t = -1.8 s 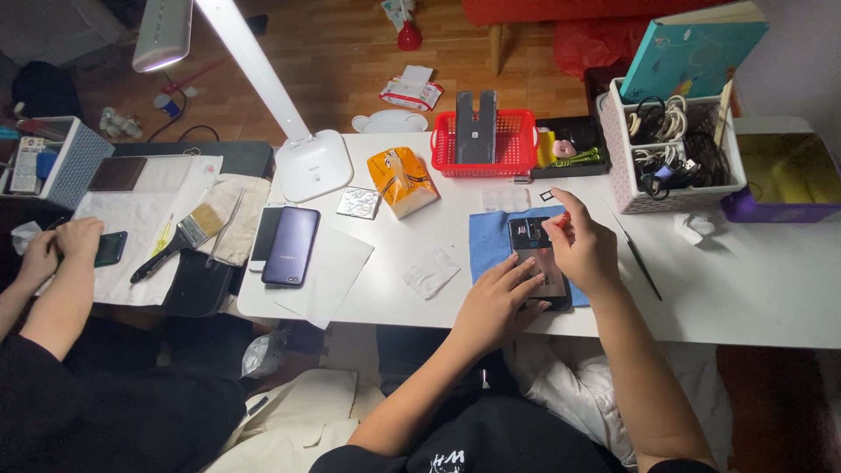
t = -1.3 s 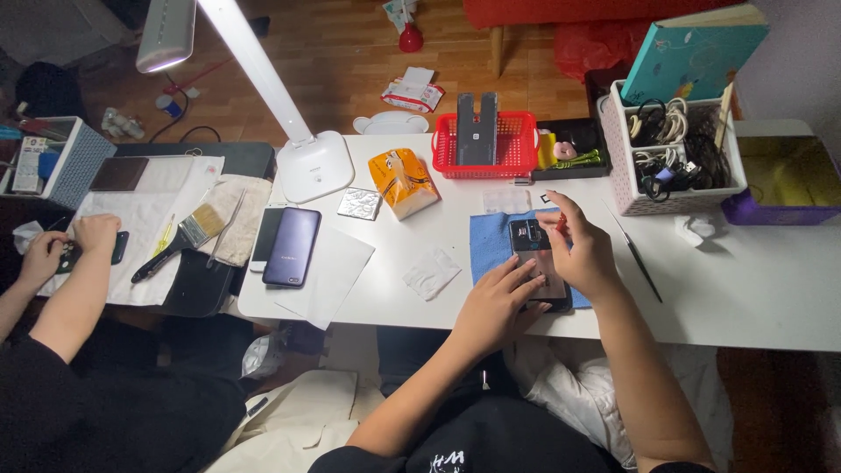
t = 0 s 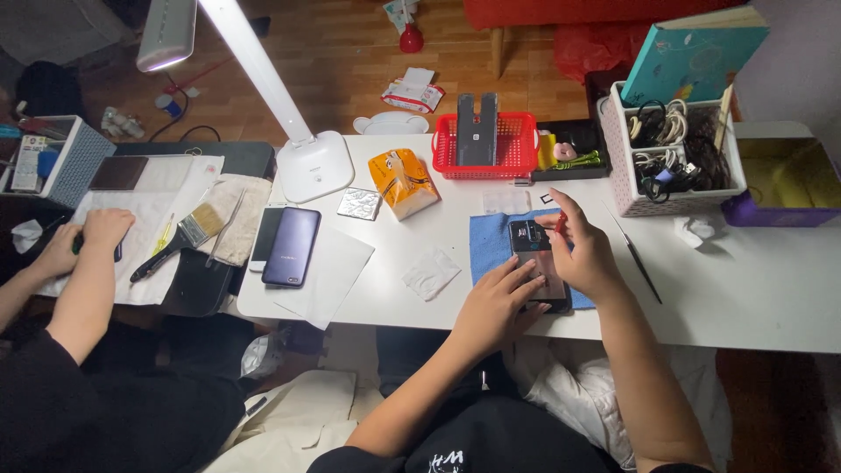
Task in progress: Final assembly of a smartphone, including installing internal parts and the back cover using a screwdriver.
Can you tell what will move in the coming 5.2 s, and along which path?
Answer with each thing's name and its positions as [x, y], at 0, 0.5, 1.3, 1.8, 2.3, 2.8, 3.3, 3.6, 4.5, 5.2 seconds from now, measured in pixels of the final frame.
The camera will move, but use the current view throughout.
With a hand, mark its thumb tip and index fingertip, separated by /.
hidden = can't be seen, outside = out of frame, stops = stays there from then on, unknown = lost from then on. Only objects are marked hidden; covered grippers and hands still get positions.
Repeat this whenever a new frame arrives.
red precision screwdriver: [561, 223] [565, 230] [563, 221] [564, 224] [567, 229] [564, 220] [523, 224] [525, 189] [530, 182] [522, 188]
left hand: [543, 305]/[543, 280] [544, 306]/[543, 282] [542, 306]/[543, 282] [543, 306]/[544, 282] [542, 306]/[543, 281] [544, 307]/[544, 281] [544, 308]/[544, 283] [539, 310]/[538, 280] [492, 218]/[484, 212] [486, 195]/[489, 194]
right hand: [553, 234]/[553, 192] [548, 232]/[570, 185] [556, 230]/[560, 188] [553, 226]/[553, 193] [546, 228]/[563, 198] [560, 225]/[564, 187] [520, 235]/[520, 194] [505, 189]/[505, 188] [541, 166]/[522, 182] [525, 171]/[512, 187]

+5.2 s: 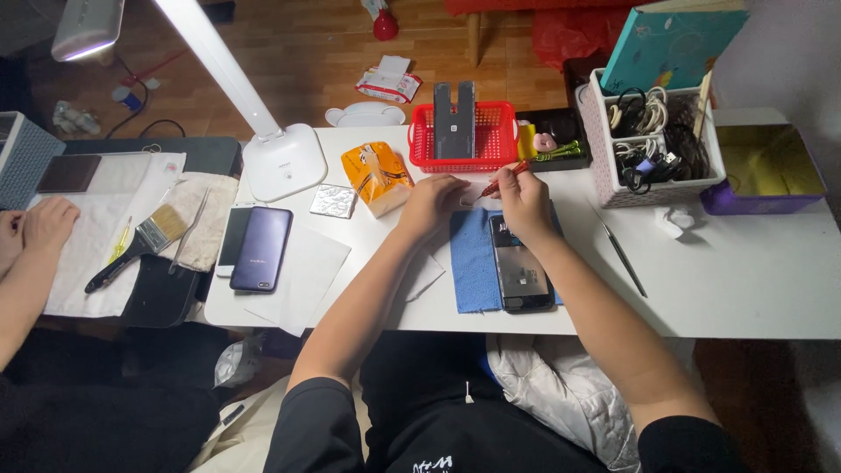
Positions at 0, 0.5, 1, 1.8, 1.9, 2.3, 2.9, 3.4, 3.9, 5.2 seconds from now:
left hand: [465, 189]/[468, 188] [463, 191]/[469, 186] [462, 191]/[468, 187] [462, 191]/[467, 187] [462, 191]/[467, 186] [463, 192]/[467, 186] [462, 191]/[468, 186] [463, 196]/[467, 190] [464, 199]/[464, 196] [466, 211]/[465, 204]
right hand: [504, 164]/[491, 181] [486, 180]/[492, 193] [485, 182]/[485, 190] [499, 171]/[493, 182] [499, 171]/[493, 183] [502, 170]/[495, 179] [499, 169]/[492, 178] [501, 170]/[494, 179] [500, 169]/[492, 175] [508, 165]/[497, 176]

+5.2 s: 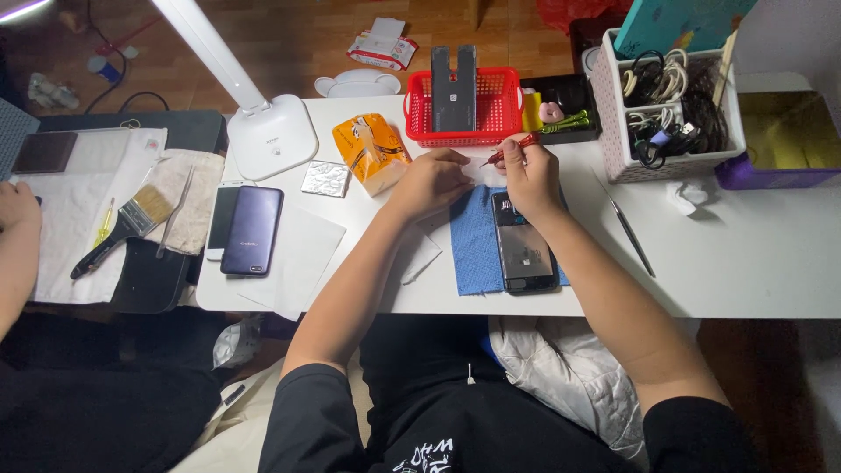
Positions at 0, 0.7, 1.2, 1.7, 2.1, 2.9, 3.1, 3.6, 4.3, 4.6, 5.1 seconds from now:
left hand: [467, 188]/[466, 182] [467, 191]/[468, 185] [469, 185]/[471, 174] [470, 179]/[468, 168] [471, 176]/[469, 168] [474, 182]/[470, 173] [472, 178]/[470, 173] [477, 176]/[471, 169] stops
right hand: [513, 138]/[501, 150] [511, 139]/[501, 150] [525, 135]/[509, 146] stops

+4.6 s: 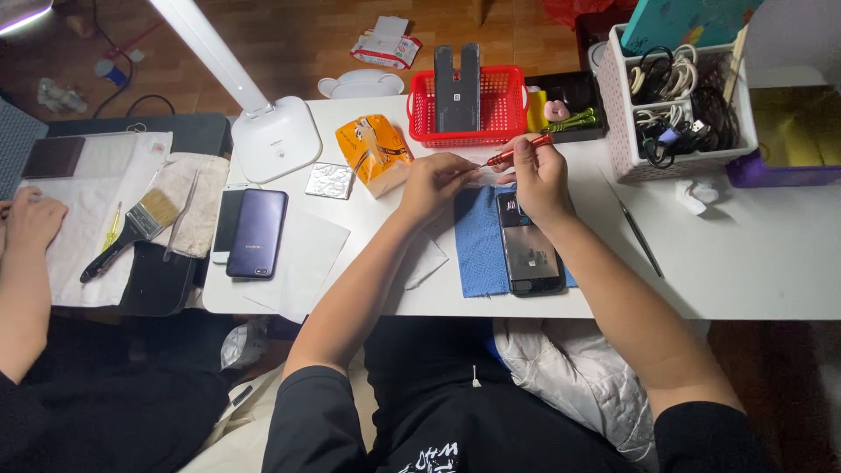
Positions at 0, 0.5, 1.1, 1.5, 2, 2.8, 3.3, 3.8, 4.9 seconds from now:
right hand: [526, 139]/[505, 151] [529, 138]/[508, 149] [529, 138]/[507, 151] [520, 141]/[504, 153] [508, 149]/[498, 160] [506, 151]/[495, 157] [505, 149]/[496, 158] [505, 148]/[495, 158] [521, 140]/[507, 152]

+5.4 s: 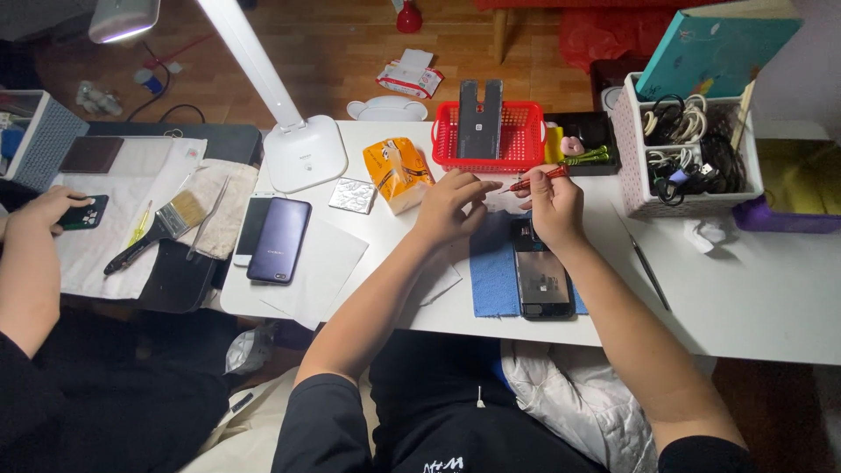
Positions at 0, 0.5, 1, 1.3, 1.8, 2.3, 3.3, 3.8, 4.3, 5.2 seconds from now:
red precision screwdriver: [534, 180] [536, 181] [537, 182] [538, 182] [542, 181] [582, 181] [561, 229] [553, 234] [550, 235] [537, 226]
right hand: [542, 169]/[526, 179] [544, 171]/[527, 181] [545, 171]/[527, 182] [546, 170]/[530, 181] [550, 170]/[534, 180] [598, 170]/[572, 181] [560, 222]/[547, 234] [548, 230]/[538, 239] [544, 231]/[538, 240] [515, 232]/[536, 214]

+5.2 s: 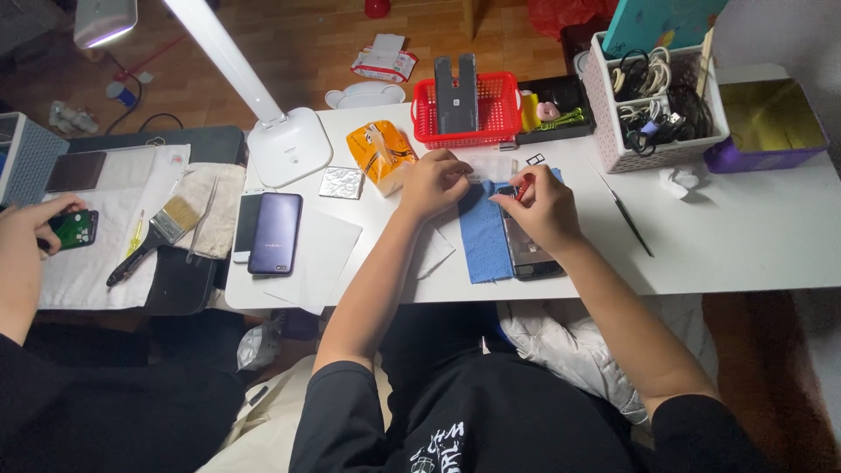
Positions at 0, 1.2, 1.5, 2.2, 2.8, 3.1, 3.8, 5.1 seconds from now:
red precision screwdriver: [522, 188] [508, 184] [508, 182] [496, 186] [497, 187] [494, 185] [503, 141] [516, 140]
right hand: [501, 197]/[519, 177] [497, 193]/[505, 168] [505, 192]/[502, 157] [492, 195]/[487, 166] [495, 198]/[490, 168] [491, 194]/[486, 165] [496, 143]/[498, 158] [499, 135]/[502, 147]

